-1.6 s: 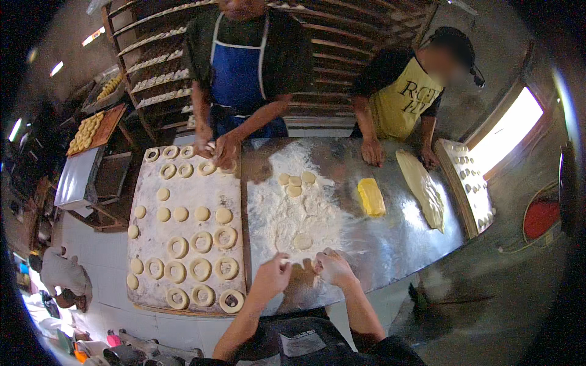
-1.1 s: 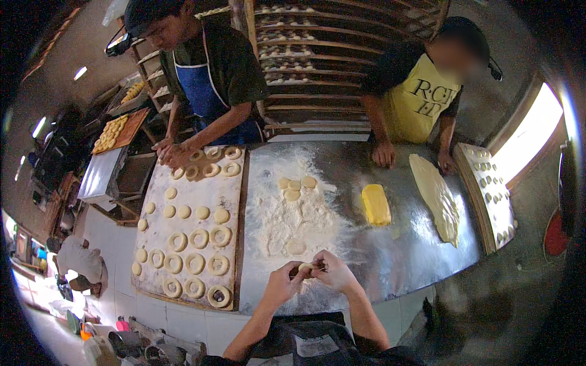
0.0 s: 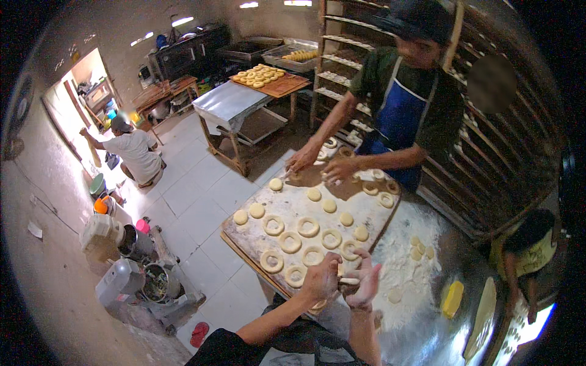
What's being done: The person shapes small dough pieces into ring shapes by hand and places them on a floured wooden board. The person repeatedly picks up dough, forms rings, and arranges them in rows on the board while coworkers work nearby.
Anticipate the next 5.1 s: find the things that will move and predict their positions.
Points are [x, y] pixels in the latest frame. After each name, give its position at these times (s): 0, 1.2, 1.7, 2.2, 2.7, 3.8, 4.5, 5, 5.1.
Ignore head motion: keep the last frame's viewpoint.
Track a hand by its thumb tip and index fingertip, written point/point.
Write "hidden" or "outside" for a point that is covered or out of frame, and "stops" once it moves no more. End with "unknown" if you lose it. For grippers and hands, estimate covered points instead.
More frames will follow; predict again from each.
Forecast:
small dough piece: [347, 279] [256, 241] stops
small dough piece: [256, 210] [256, 210] [256, 210] [290, 219] [406, 307] [388, 292] [285, 241] [241, 209] [238, 204]
small dough piece: [241, 217] [241, 217] [244, 218] [253, 211] [384, 284] hidden [375, 288] stops
left hand: [342, 264]/[339, 261] [252, 225]/[240, 211] [253, 234]/[239, 218] [265, 218]/[261, 208] [376, 288]/[385, 279] [381, 290]/[384, 279] [285, 231]/[287, 230] [245, 210]/[244, 204] [241, 207]/[240, 201]
right hand: [368, 267]/[347, 255] [271, 223]/[290, 204] [265, 225]/[273, 206] [294, 218]/[303, 210] [405, 305]/[418, 299] [396, 289]/[393, 279] [291, 231]/[288, 224] [249, 206]/[249, 203] [242, 201]/[247, 198]

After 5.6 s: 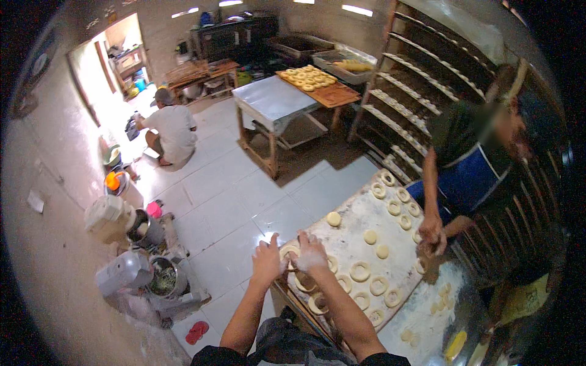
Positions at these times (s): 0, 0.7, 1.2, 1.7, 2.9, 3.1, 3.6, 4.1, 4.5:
small dough piece: [406, 336] [402, 336] [425, 346] [426, 348] [330, 233] [316, 243] stops
small dough piece: [370, 237] [370, 237] [370, 237] [370, 237] [370, 237] [370, 237] [369, 236] [411, 308] [424, 330]
small dough piece: [333, 219] [333, 219] [333, 219] [333, 219] [333, 219] [333, 219] [333, 220] [393, 293] [414, 325]
left hand: [288, 258]/[273, 241] [397, 329]/[397, 324] [412, 341]/[419, 331] [415, 330]/[412, 323] [328, 225]/[322, 227] [312, 222]/[299, 205] [332, 222]/[326, 213] [388, 299]/[397, 292] [415, 328]/[418, 322]
right hand: [289, 253]/[299, 229] [398, 332]/[406, 329] [418, 337]/[434, 326] [429, 337]/[419, 322] [338, 220]/[336, 214] [323, 230]/[343, 217] [373, 242]/[380, 236] [406, 309]/[412, 305] [418, 330]/[423, 327]

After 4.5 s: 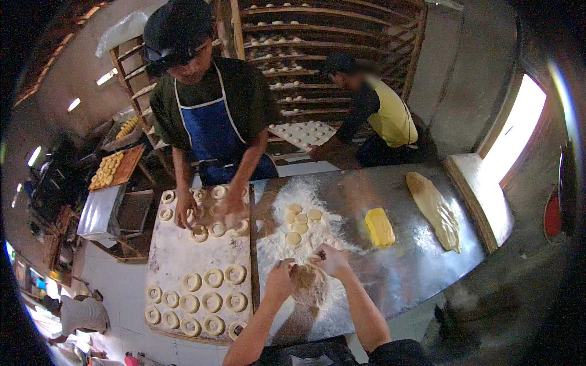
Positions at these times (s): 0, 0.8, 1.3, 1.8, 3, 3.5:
small dough piece: [316, 259] [272, 277] [203, 279] [176, 274] stops
small dough piece: [293, 269] [284, 274] [278, 277] [278, 277] [279, 274] [299, 278]
left hand: [297, 271]/[294, 262] [267, 279]/[260, 261] [201, 274]/[201, 269] [174, 265]/[177, 262] [216, 278]/[212, 267] [295, 281]/[292, 278]
right hand: [313, 263]/[317, 255] [285, 259]/[278, 251] [205, 265]/[200, 265] [174, 261]/[172, 255] [291, 271]/[294, 264] [299, 283]/[304, 267]

